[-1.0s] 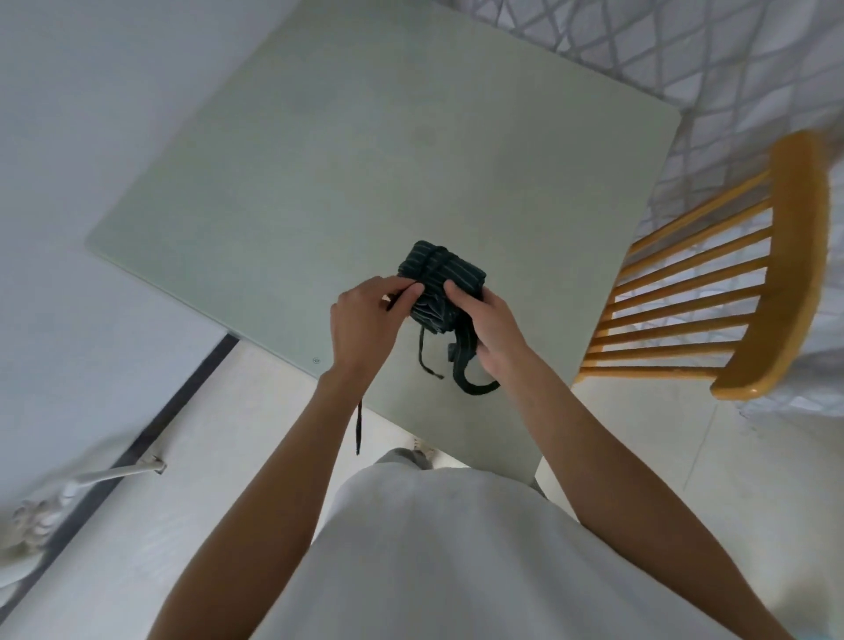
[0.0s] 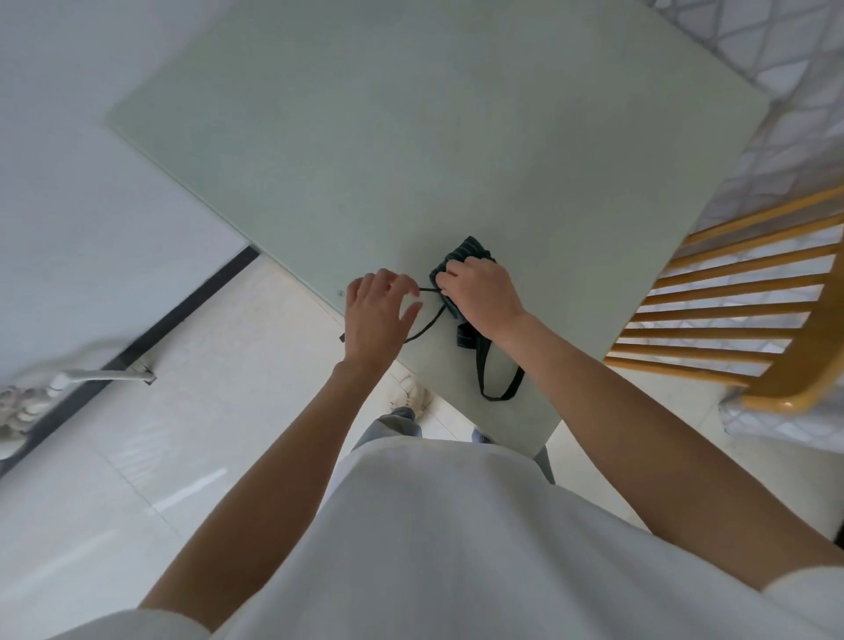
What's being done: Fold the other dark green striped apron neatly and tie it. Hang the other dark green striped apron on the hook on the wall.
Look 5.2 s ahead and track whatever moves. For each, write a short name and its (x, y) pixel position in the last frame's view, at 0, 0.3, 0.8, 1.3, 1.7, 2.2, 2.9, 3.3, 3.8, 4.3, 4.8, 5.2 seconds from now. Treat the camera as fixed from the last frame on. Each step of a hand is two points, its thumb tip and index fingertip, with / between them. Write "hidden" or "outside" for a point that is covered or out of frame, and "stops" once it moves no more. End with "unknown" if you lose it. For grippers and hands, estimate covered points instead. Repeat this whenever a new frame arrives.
dark green striped apron: (464, 274) (463, 280) (473, 272) (476, 274) (474, 276) (471, 278) (467, 277) (463, 278) (466, 280) (498, 284) (265, 160) outside
left hand: (417, 303)/(411, 296) (422, 325)/(420, 314) (429, 270)/(425, 273) (448, 282)/(446, 265) (449, 277)/(451, 269) (451, 283)/(457, 268) (416, 289)/(418, 286) (411, 281)/(417, 271) (496, 392)/(494, 360) (476, 209)/(474, 189) outside unknown
right hand: (461, 301)/(455, 299) (436, 298)/(423, 294) (436, 281)/(453, 299) (460, 267)/(452, 267) (475, 264)/(467, 262) (465, 273)/(459, 270) (483, 270)/(489, 264) (504, 277)/(505, 260) (525, 350)/(524, 349) (559, 199)/(554, 124) outside unknown

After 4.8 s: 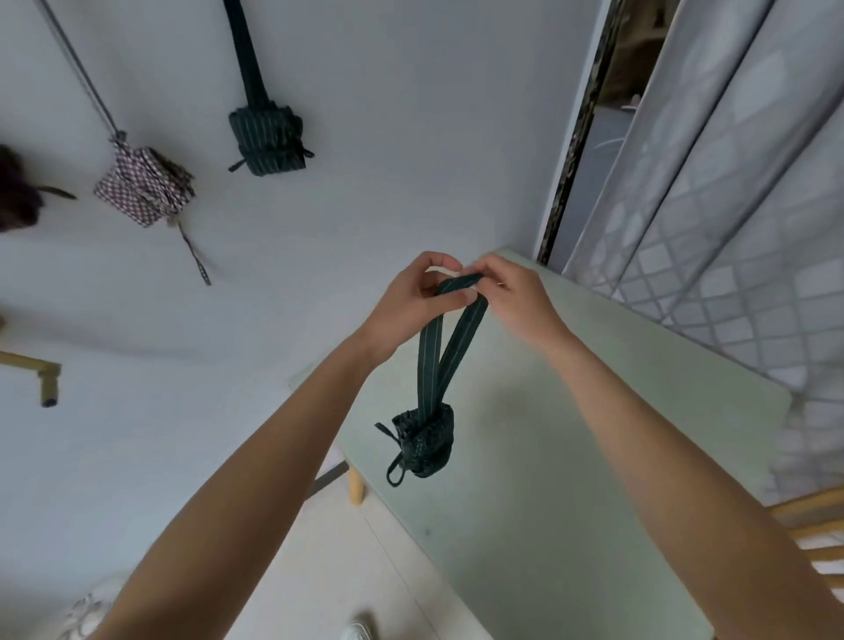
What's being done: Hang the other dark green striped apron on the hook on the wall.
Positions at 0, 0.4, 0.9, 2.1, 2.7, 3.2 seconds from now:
dark green striped apron: (425, 439) (343, 294) (383, 154) (329, 98) (358, 115) (358, 121)
left hand: (472, 297)/(462, 273) (357, 167)/(342, 150) outside outside (347, 91)/(336, 97) (353, 94)/(337, 100)
right hand: (479, 284)/(464, 282) (372, 172)/(373, 142) outside outside (364, 103)/(364, 85) (363, 104)/(383, 98)

